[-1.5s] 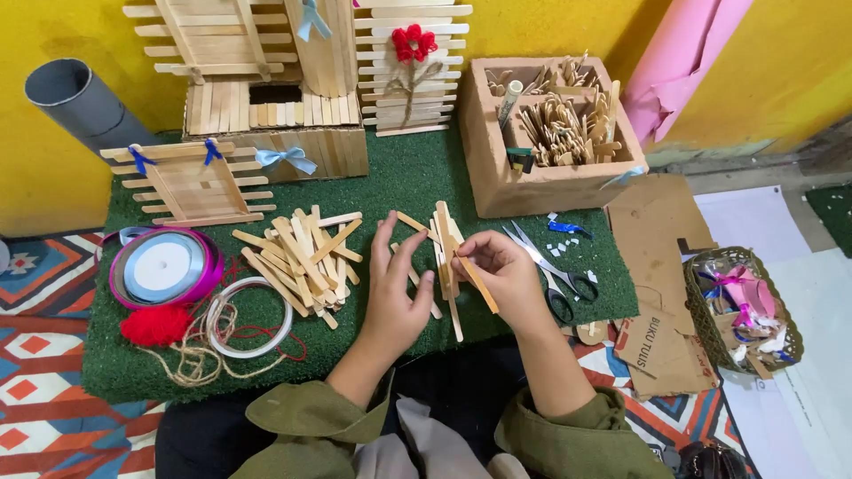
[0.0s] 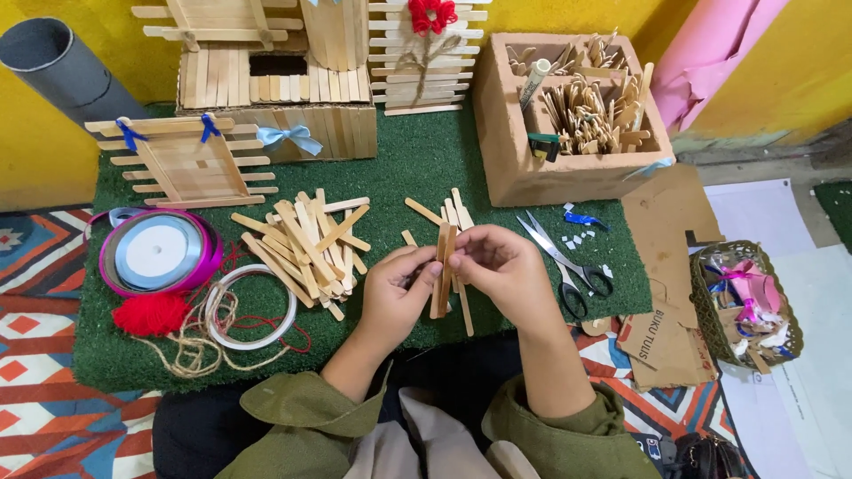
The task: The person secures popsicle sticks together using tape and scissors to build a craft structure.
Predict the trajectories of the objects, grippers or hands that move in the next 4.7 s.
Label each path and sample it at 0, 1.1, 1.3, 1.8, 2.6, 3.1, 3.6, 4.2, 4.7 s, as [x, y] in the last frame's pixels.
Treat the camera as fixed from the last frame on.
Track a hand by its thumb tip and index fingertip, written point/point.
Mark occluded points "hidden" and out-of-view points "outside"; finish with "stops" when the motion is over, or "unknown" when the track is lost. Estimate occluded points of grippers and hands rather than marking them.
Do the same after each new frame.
darker stacked popsicle sticks: [445, 266] [442, 269] [443, 269] [435, 267] [422, 261] [432, 276] [436, 277] [439, 279] [423, 265]
left hand: [437, 263]/[444, 251] [438, 264]/[447, 252] [438, 264]/[446, 253] [434, 265]/[439, 246] [418, 255]/[422, 243] [417, 257]/[415, 263] [412, 252]/[418, 258] [402, 253]/[408, 262] [415, 256]/[421, 252]
right hand: [450, 263]/[455, 246] [449, 260]/[454, 237] [448, 260]/[454, 237] [446, 260]/[446, 237] [454, 300]/[449, 294] [465, 306]/[461, 304] [472, 299]/[467, 300] [474, 295]/[466, 303] [464, 283]/[455, 288]

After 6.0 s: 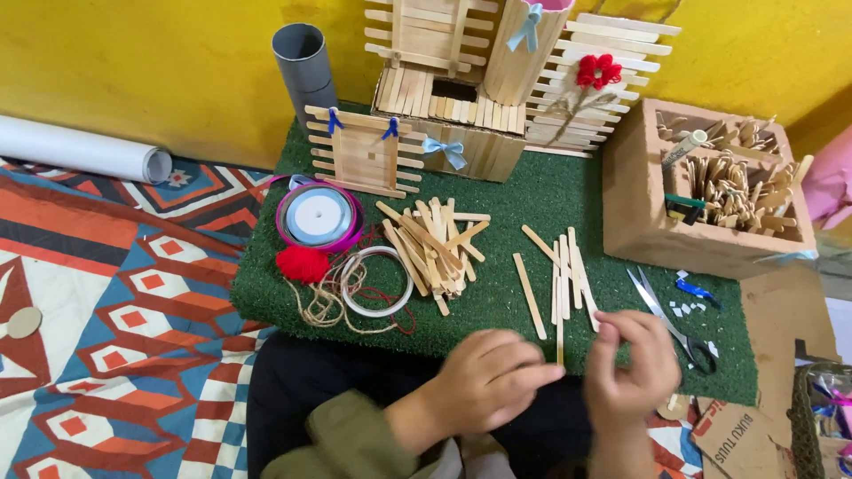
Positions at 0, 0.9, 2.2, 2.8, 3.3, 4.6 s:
white tape roll: [375, 281] [367, 275] [309, 267] [306, 288] [353, 294] [393, 296]
black-handled scissors: [668, 323] [662, 324] [584, 386] [380, 289] [470, 242] [425, 320]
wooden popsicle stick: hidden hidden [369, 277] [369, 277] [462, 241] [438, 236]
left hand: [535, 385]/[558, 368] [367, 308]/[376, 265] [247, 290]/[250, 251] [254, 304]/[254, 275] [326, 311]/[323, 274] [401, 341]/[405, 302]
right hand: [604, 324]/[600, 318] [681, 369]/[680, 336] [547, 400]/[591, 321] [375, 325]/[389, 294] [473, 277]/[474, 245] [412, 344]/[423, 305]

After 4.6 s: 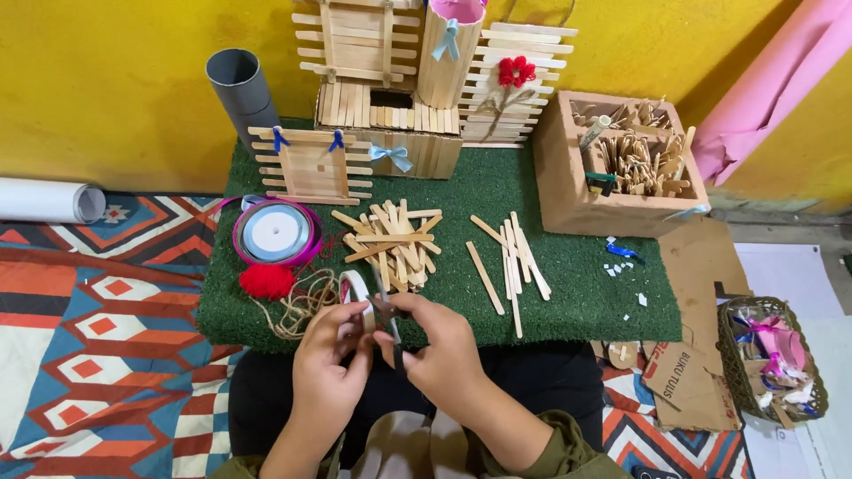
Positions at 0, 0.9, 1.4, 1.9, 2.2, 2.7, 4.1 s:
white tape roll: [357, 303] [361, 301] [361, 311] [371, 333] [376, 339] [385, 342] [453, 361]
black-handled scissors: [390, 319] [402, 326] [397, 324] [412, 317] [416, 322] [429, 323] [591, 289]
left hand: [370, 343]/[368, 305] [371, 344]/[373, 312] [370, 340]/[366, 312] [368, 345]/[368, 311] [374, 352]/[381, 318] [381, 356]/[390, 324] [443, 378]/[451, 335]
right hand: [380, 342]/[385, 304] [388, 343]/[397, 305] [383, 351]/[386, 307] [437, 364]/[426, 315] [449, 352]/[435, 326] [459, 350]/[453, 331] [512, 341]/[508, 320]

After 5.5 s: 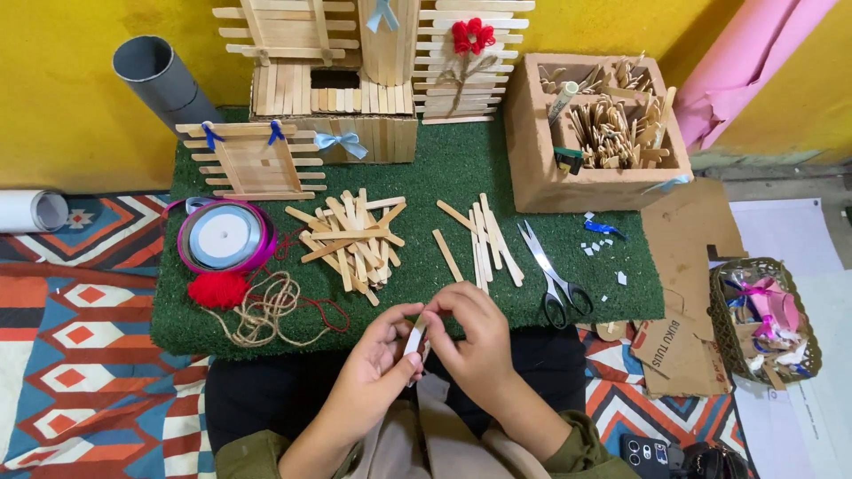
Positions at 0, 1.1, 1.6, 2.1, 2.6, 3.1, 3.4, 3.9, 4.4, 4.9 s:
white tape roll: [415, 346] [414, 328] [416, 322] [417, 325] [417, 327] [409, 314] [407, 313] [414, 321] stops
wooden popsicle stick: [449, 259] [434, 278] [403, 305] [406, 306] [406, 317] [401, 321] [402, 324] [407, 321] stops
left hand: [417, 363]/[420, 310] [427, 335]/[428, 305] [419, 316]/[423, 313] [425, 322]/[429, 316] [427, 325]/[431, 324] [427, 325]/[431, 326] [431, 326]/[434, 326] stops
right hand: [430, 321]/[430, 312] [476, 309]/[486, 300] [485, 320]/[494, 305] [466, 335]/[483, 313] [468, 339]/[481, 328] [466, 330]/[465, 328] [460, 327]/[459, 325] [464, 347]/[462, 347] [464, 347]/[459, 342] [459, 342]/[452, 339]

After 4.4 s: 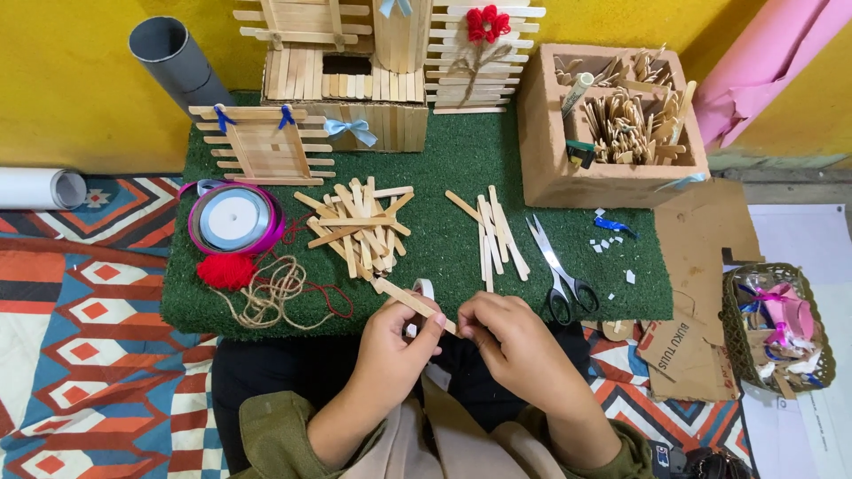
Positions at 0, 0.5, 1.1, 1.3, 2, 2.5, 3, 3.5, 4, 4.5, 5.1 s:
white tape roll: [421, 309] [419, 309] [420, 307] [417, 306] [416, 300] [426, 304] [416, 293] [410, 296] [424, 333] [427, 364] [427, 367]
black-handled scissors: [556, 271] [556, 271] [556, 271] [556, 271] [556, 271] [556, 271] [564, 272] [570, 278] [483, 335] [476, 348] [476, 350]
wooden popsicle stick: [417, 305] [415, 306] [412, 308] [407, 305] [410, 301] [459, 260] stops
left hand: [439, 321]/[440, 318] [437, 321]/[439, 318] [436, 318]/[441, 319] [432, 319]/[434, 311] [437, 316]/[439, 311] [430, 326]/[426, 285] [414, 328]/[421, 316] [413, 322]/[418, 309] [422, 343]/[425, 307] [429, 368]/[442, 340] [432, 368]/[444, 342]
right hand: [471, 337]/[466, 332] [466, 331]/[459, 328] [453, 332]/[464, 286] [462, 330]/[482, 305] [458, 335]/[454, 317] [467, 306]/[477, 289] [583, 311]/[588, 293] [597, 316]/[589, 285] [491, 398]/[495, 337] [501, 395]/[490, 350] [500, 397]/[488, 349]

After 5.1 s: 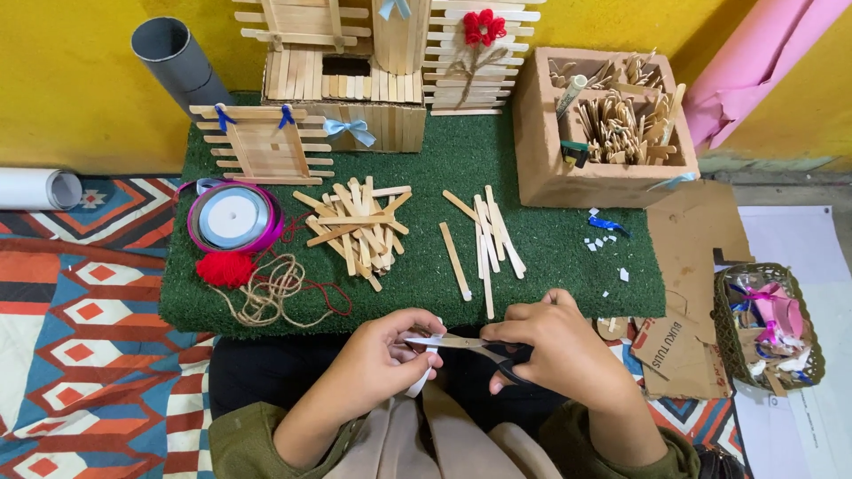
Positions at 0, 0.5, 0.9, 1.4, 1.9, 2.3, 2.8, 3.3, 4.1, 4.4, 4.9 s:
white tape roll: [425, 361] [426, 363] [418, 343] [420, 348] [436, 359] [436, 359] [426, 352] [412, 318] [407, 321] [403, 318] [413, 314]
black-handled scissors: [473, 345] [476, 345] [518, 310] [542, 269] stops
wooden popsicle stick: [455, 261] [455, 261] [455, 261] [455, 261] [455, 261] [455, 261] [455, 261] [442, 275] [425, 317] [429, 315] [434, 329]
left hand: [430, 361]/[441, 336] [424, 366]/[444, 337] [415, 357]/[423, 302] [421, 352]/[429, 305] [435, 362]/[445, 312] [437, 361]/[443, 302] [424, 356]/[396, 269] [416, 331]/[420, 295] [427, 343]/[425, 347] [428, 344]/[428, 340] [433, 348]/[435, 350]
right hand: [496, 391]/[485, 344] [495, 388]/[490, 349] [536, 334]/[519, 295] [554, 302]/[556, 272] [455, 317]/[455, 313] [448, 311]/[452, 309] [464, 281]/[464, 276] [458, 301]/[467, 281] [436, 321]/[437, 317] [435, 320]/[437, 316] [436, 323]/[453, 315]

